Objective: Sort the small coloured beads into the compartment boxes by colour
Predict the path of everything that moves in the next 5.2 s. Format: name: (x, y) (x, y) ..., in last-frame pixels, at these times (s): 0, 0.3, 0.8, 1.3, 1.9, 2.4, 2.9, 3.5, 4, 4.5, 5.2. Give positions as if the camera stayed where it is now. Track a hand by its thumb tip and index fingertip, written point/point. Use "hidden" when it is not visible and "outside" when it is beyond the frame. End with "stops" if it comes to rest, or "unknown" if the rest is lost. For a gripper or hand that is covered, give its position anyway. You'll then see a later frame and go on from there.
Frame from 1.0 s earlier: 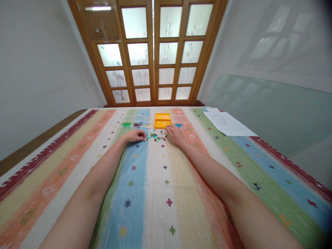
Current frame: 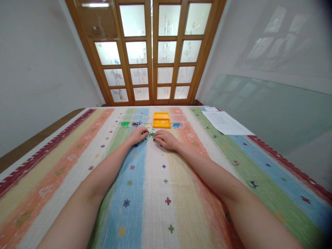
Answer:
small white bead: hidden hidden (153, 139) (166, 122) hidden hidden hidden hidden hidden hidden hidden
small blue bead: hidden hidden hidden hidden hidden (155, 135) (176, 123) hidden hidden hidden hidden
small green bead: hidden hidden hidden hidden hidden hidden hidden (154, 136) (148, 129) (126, 123) hidden
left hand: (148, 133)/(149, 135) (148, 134)/(149, 135) (150, 135)/(150, 136) (151, 137)/(152, 137) (152, 134)/(151, 134) (153, 134)/(154, 134) (154, 135)/(155, 131) (156, 135)/(157, 132) (148, 129)/(151, 126) (127, 121)/(129, 121) (151, 136)/(154, 135)
right hand: (156, 140)/(153, 141) (154, 142)/(153, 143) (154, 141)/(152, 141) (167, 125)/(164, 124) (158, 136)/(154, 136) (156, 138)/(153, 139) (178, 123)/(177, 125) (170, 126)/(168, 128) (168, 127)/(167, 129) (167, 129)/(165, 131) (166, 129)/(164, 132)

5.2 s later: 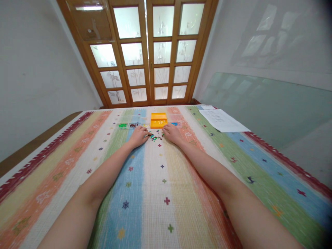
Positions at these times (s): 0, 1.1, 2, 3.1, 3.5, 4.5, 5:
small dark red bead: (148, 134) (136, 126) hidden hidden hidden hidden hidden
left hand: (149, 136)/(152, 136) (140, 128)/(141, 127) (138, 127)/(139, 124) (153, 140)/(157, 137) (152, 138)/(156, 137) (151, 139)/(153, 139) (149, 138)/(151, 138)
right hand: (164, 129)/(162, 132) (163, 130)/(162, 133) (163, 130)/(163, 133) (161, 133)/(161, 135) (159, 135)/(156, 136) stops

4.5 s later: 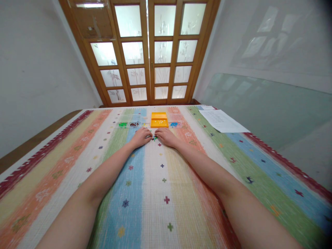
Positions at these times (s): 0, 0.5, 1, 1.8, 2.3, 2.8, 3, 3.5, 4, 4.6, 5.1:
small green bead: hidden hidden hidden hidden hidden hidden hidden hidden (154, 135) (151, 131) (124, 123)
left hand: (151, 138)/(153, 139) (149, 137)/(151, 138) (149, 136)/(151, 137) (152, 137)/(154, 133) (153, 138)/(155, 135) (153, 138)/(156, 135) (154, 138)/(156, 136) (156, 138)/(160, 135) (154, 137)/(157, 136) (150, 132)/(154, 130) (123, 121)/(127, 120)
right hand: (157, 136)/(154, 137) (157, 134)/(154, 137) (157, 135)/(154, 136) (160, 131)/(156, 128) (161, 130)/(160, 126) (162, 130)/(160, 127) (162, 130)/(160, 128) (161, 130)/(160, 128) (162, 133)/(159, 134) stops

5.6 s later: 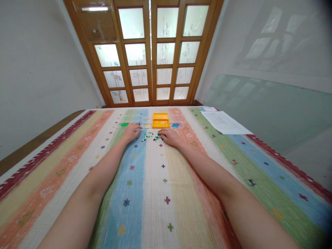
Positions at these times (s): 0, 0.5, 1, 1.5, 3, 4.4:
left hand: (141, 130)/(142, 129) (151, 138)/(155, 136) (147, 135)/(151, 131) (148, 135)/(151, 134) (152, 138)/(156, 136) (135, 126)/(137, 124)

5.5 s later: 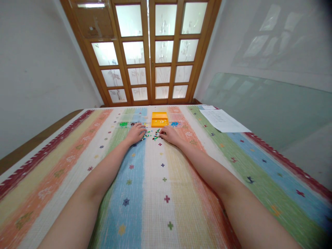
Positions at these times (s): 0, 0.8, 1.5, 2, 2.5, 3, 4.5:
small blue bead: (160, 133) (180, 121) hidden hidden hidden hidden hidden
small blue bead: hidden hidden hidden hidden hidden (154, 138) (174, 122)
left hand: (145, 132)/(147, 132) (154, 139)/(159, 138) (151, 136)/(155, 135) (150, 136)/(155, 135) (150, 135)/(153, 135) (148, 134)/(151, 135) (153, 137)/(155, 136)
right hand: (160, 134)/(160, 135) (181, 122)/(180, 121) (171, 126)/(168, 125) (162, 131)/(160, 132) (155, 139)/(152, 139) (156, 138)/(153, 138) (175, 123)/(173, 124)

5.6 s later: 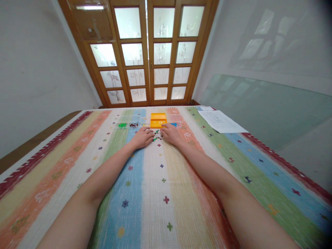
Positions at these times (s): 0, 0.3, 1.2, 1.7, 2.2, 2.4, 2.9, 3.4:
small blue bead: hidden hidden hidden (152, 137) (154, 134) (157, 130) (172, 123) hidden
left hand: (153, 138)/(155, 138) (151, 137)/(153, 137) (146, 135)/(151, 133) (147, 135)/(151, 134) (149, 137)/(154, 137) (148, 137)/(154, 136) (148, 136)/(154, 136) (147, 132)/(153, 129)
right hand: (161, 131)/(160, 132) (159, 134)/(157, 135) (154, 140)/(149, 139) (154, 140)/(150, 139) (156, 138)/(153, 137) (159, 133)/(155, 132) (173, 124)/(170, 123) (176, 122)/(173, 124)

